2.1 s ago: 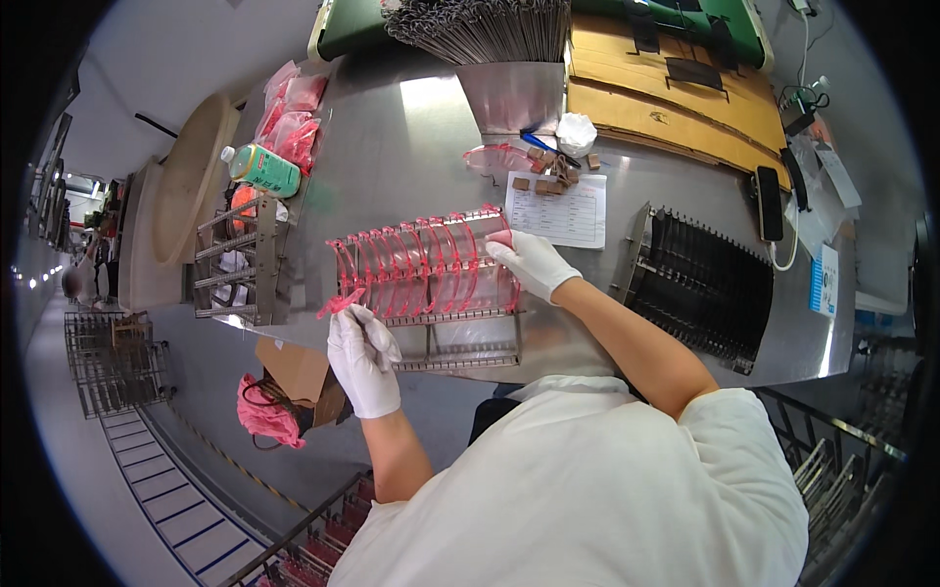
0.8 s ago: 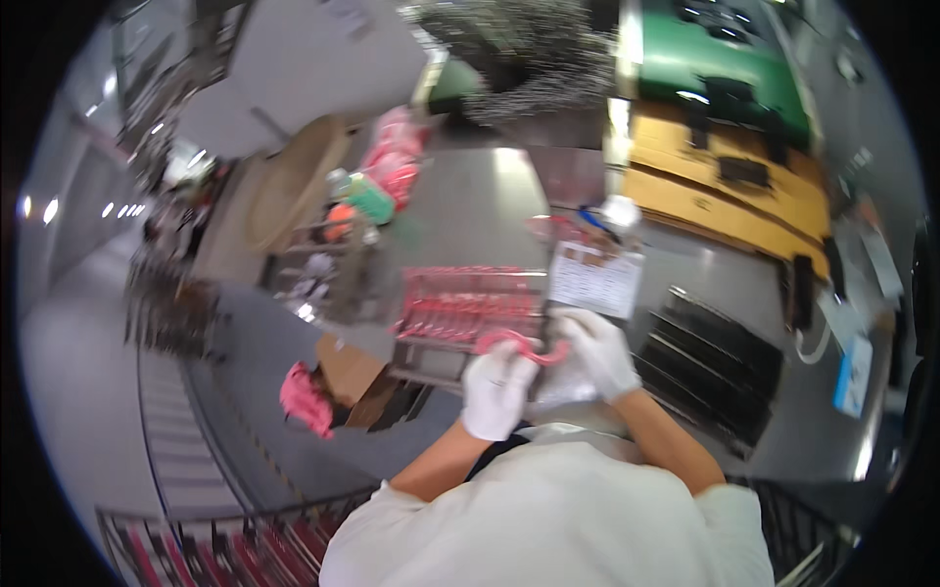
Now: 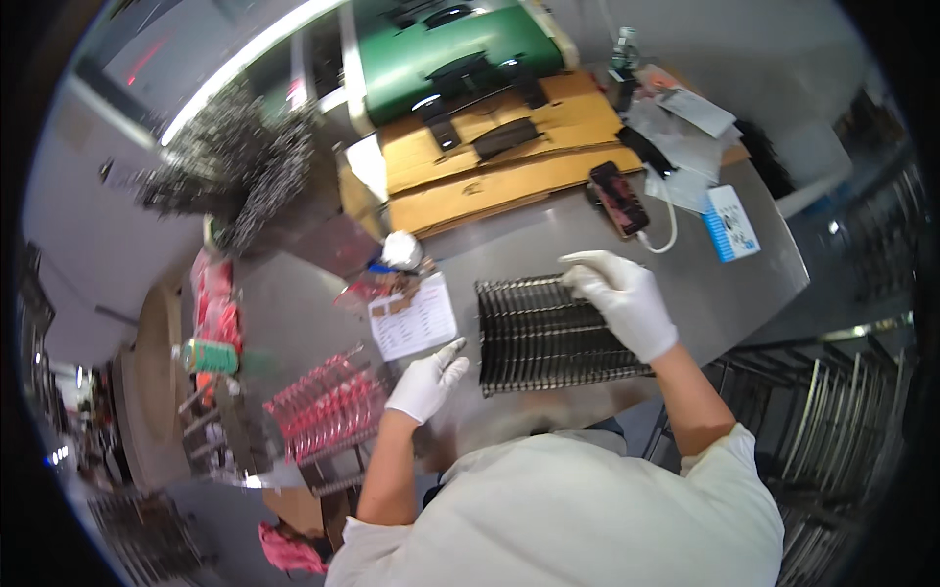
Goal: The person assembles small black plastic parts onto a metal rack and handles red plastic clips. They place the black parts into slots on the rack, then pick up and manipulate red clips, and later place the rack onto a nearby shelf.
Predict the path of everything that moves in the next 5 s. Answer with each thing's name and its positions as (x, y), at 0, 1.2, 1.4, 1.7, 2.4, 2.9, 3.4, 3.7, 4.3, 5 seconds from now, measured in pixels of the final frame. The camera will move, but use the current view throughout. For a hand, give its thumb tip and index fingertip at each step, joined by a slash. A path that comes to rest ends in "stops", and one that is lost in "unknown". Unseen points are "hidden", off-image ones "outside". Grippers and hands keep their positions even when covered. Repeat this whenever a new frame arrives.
black wire cross holder: (485, 109) (466, 176) (469, 294) (569, 296) (430, 336) (451, 327) (473, 379) (466, 375) (520, 383) (467, 406)
black visor lens: (504, 139) (497, 255) (559, 376) (586, 444) (619, 293) hidden hidden hidden hidden hidden
black visor lens: (526, 85) (555, 149) (553, 210) (559, 162) (530, 246) (517, 225) (639, 285) (639, 303) hidden hidden
black visor lens: (463, 76) (439, 104) (355, 245) (392, 272) (278, 257) (317, 230) (374, 229) (388, 240) (551, 257) (647, 302)
black visor lens: (441, 128) (393, 195) (413, 420) (491, 395) (364, 472) (369, 456) (313, 439) (329, 426) (380, 369) (356, 309)
left hand: (457, 363)/(455, 344) (414, 322)/(397, 292) (419, 290)/(420, 238) (610, 333)/(571, 238) (418, 355)/(385, 255) (414, 275)/(445, 250) (457, 393)/(468, 296) (434, 405)/(450, 289) (478, 380)/(541, 323) (375, 362)/(488, 383)
right hand: (577, 271)/(566, 260) (513, 280)/(492, 231) (569, 361)/(537, 343) (582, 322)/(579, 265) (622, 308)/(609, 311) (608, 320)/(635, 254) (635, 312)/(614, 294) (636, 305)/(621, 318) (612, 325)/(646, 249) (642, 298)/(623, 305)

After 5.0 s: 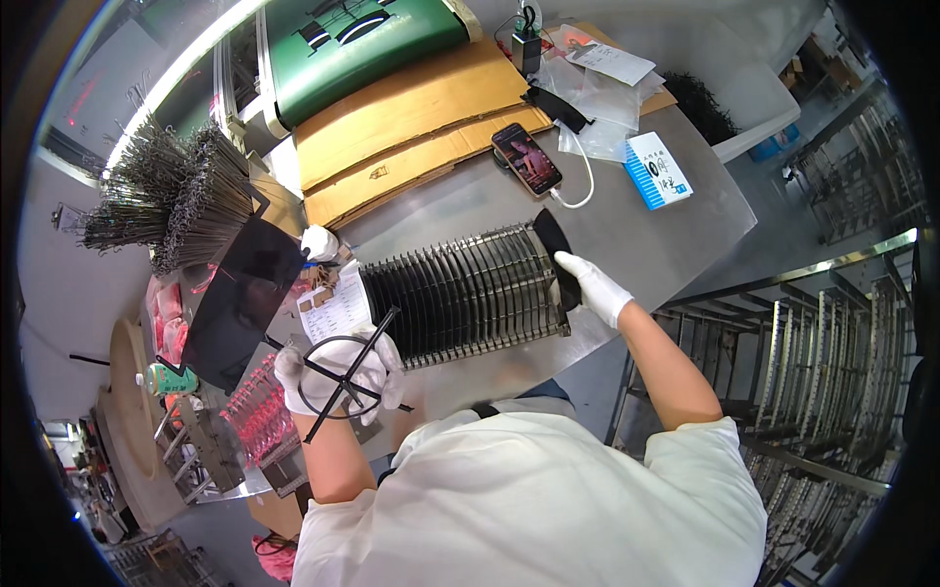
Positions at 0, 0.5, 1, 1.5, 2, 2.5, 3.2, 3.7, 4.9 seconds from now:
metal rack of black lenses: (464, 296) (464, 296) (464, 296) (464, 296) (464, 296) (464, 296) (464, 296) (464, 296) (572, 293)
black wire cross holder: (345, 380) (380, 370) (420, 406) (389, 388) (390, 393) (385, 384) (428, 380) (771, 10) hidden
black visor lens: (242, 301) (285, 292) (434, 318) (570, 248) (553, 255) hidden hidden hidden hidden
left hand: (266, 348)/(383, 358) (315, 321)/(411, 330) (455, 396)/(441, 407) (361, 344)/(437, 375) (358, 352)/(438, 381) (338, 359)/(433, 347) (383, 365)/(463, 328) (212, 208)/(213, 189) unknown
right hand: (556, 253)/(541, 264) (532, 269)/(548, 219) (494, 328)/(447, 266) (577, 251)/(564, 256) (548, 271)/(564, 239) (499, 267)/(516, 205) (481, 395)/(482, 385) (766, 73)/(709, 57) (649, 345)/(654, 333)

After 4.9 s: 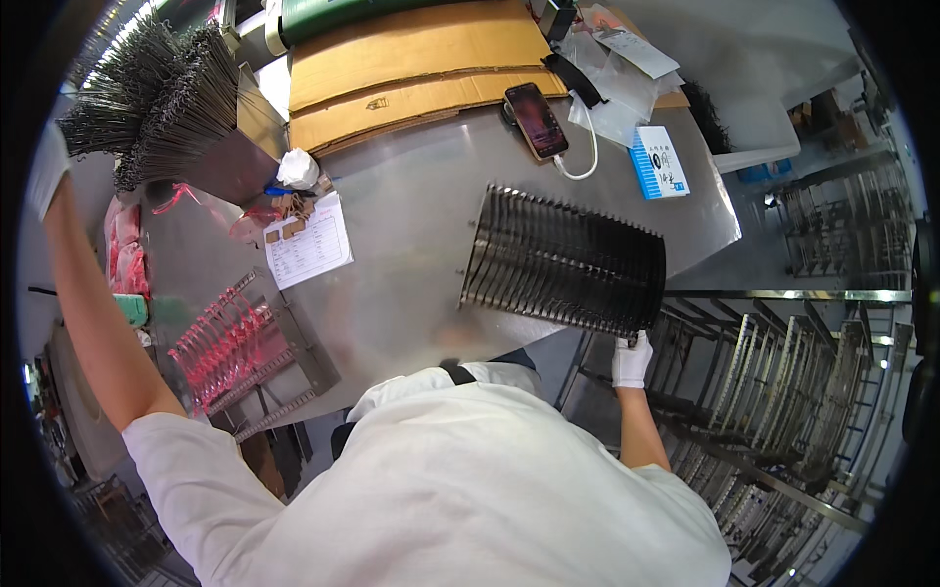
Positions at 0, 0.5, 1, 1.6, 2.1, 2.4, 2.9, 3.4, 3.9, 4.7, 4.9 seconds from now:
metal rack of black lenses: (562, 264) (568, 242) (526, 257) (532, 253) (538, 258) (546, 248) (563, 240) (572, 236) (575, 228) (527, 268) (527, 268)
thin metal rod: hidden (371, 198) (389, 234) (403, 228) (442, 232) (452, 236) (465, 245) (459, 242) (478, 248) hidden hidden
right hand: (619, 331)/(626, 320) (652, 310)/(658, 277) (530, 252)/(522, 196) (510, 263)/(494, 211) (519, 249)/(508, 194) (564, 278)/(550, 231) (622, 292)/(629, 244) (636, 301)/(638, 261) (640, 300)/(640, 267) (577, 257)/(568, 204) (491, 258)/(461, 211)

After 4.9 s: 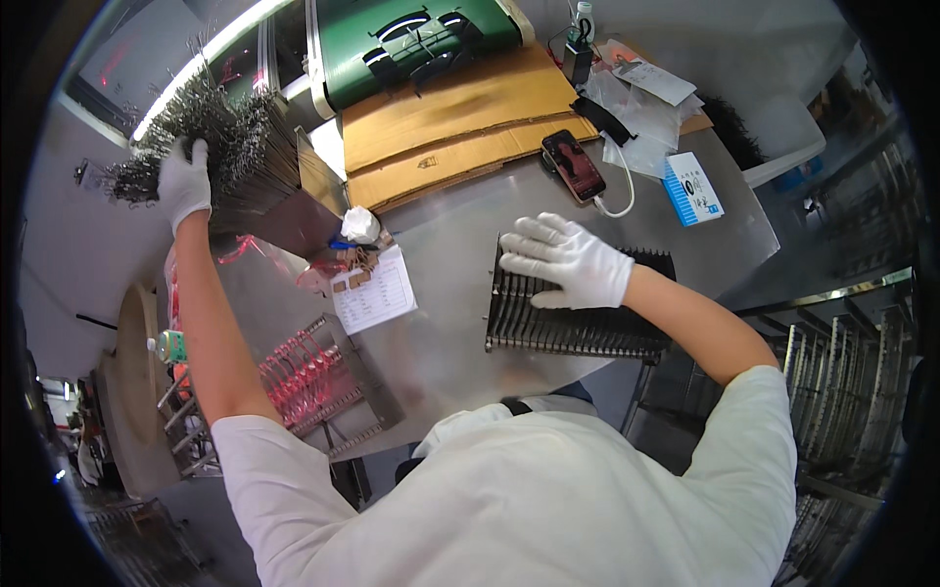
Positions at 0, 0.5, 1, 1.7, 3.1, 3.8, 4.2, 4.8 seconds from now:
metal rack of black lenses: (579, 301) (579, 301) (579, 301) (579, 301) (572, 322) (571, 321) (596, 316) (600, 281)
thin metal rod: hidden hidden hidden (406, 275) (471, 277) (488, 275) hidden hidden
right hand: (543, 298)/(512, 258) (519, 305)/(495, 263) (521, 309)/(494, 268) (526, 298)/(499, 250) (605, 303)/(580, 265) (600, 284)/(580, 246) (689, 335)/(683, 341) (611, 355)/(608, 305)

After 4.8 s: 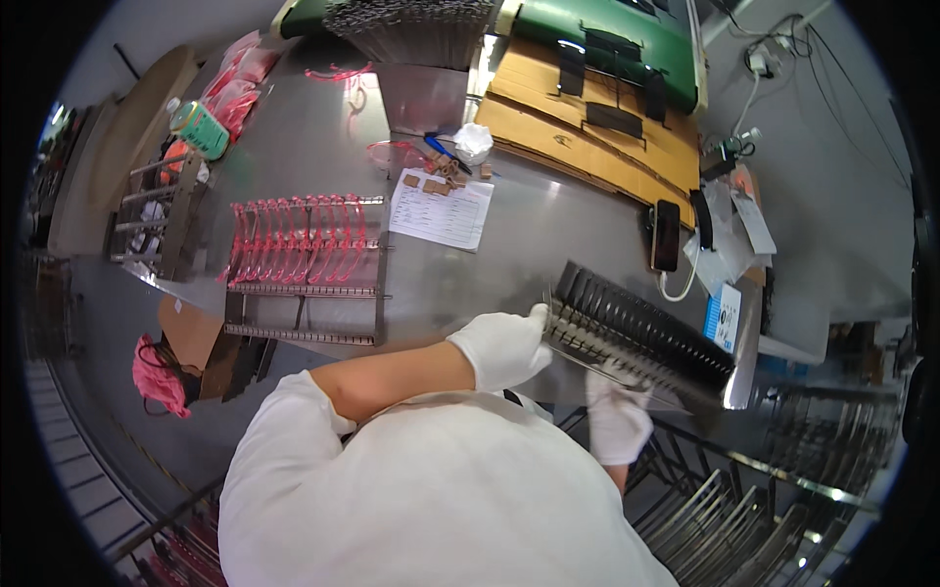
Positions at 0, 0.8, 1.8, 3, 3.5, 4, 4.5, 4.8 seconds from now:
metal rack of black lenses: (639, 338) (574, 319) (563, 281) (599, 246) (610, 250) (563, 279) (630, 212) (627, 190)
small brown cardboard tag: hidden (452, 180) (548, 286) hidden hidden hidden (663, 206) hidden
left hand: (538, 359)/(534, 325) (452, 184)/(452, 170) (545, 304)/(552, 289) (560, 268)/(561, 264) (557, 280)/(561, 262) (530, 392)/(550, 372) (569, 370)/(611, 354) (544, 413)/(632, 406)
right hand: (624, 403)/(645, 363) (553, 305)/(555, 301) (528, 286)/(533, 280) (548, 268)/(556, 266) (562, 261)/(554, 263) (596, 333)/(602, 327) (650, 331)/(641, 301) unknown

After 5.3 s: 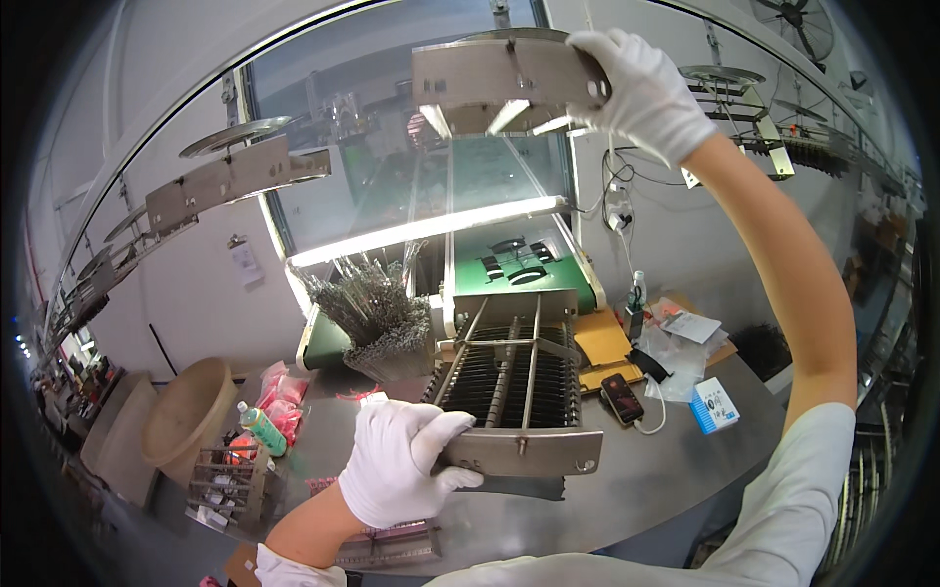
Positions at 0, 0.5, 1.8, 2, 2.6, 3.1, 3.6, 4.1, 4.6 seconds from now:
metal rack of black lenses: (511, 384) (537, 225) hidden hidden hidden hidden hidden hidden (612, 110)
empty slotted metal rack: (508, 88) (759, 253) (745, 455) (735, 470) (670, 539) (730, 558) (748, 551) (768, 551) (774, 553)
left hand: (482, 482)/(464, 420) (513, 280)/(532, 200) (653, 216)/(674, 152) (656, 458)/(715, 385) (632, 575)/(685, 544) (676, 573)/(706, 558) (645, 548)/(661, 540) (649, 532)/(658, 527) (626, 544)/(634, 541)
right hand: (580, 105)/(574, 45) (817, 316)/(855, 246) (790, 513)/(842, 452) (753, 528)/(812, 467) (692, 569)/(725, 524) (705, 562)/(751, 549) (724, 547)/(760, 543) (771, 538)/(785, 537) unknown

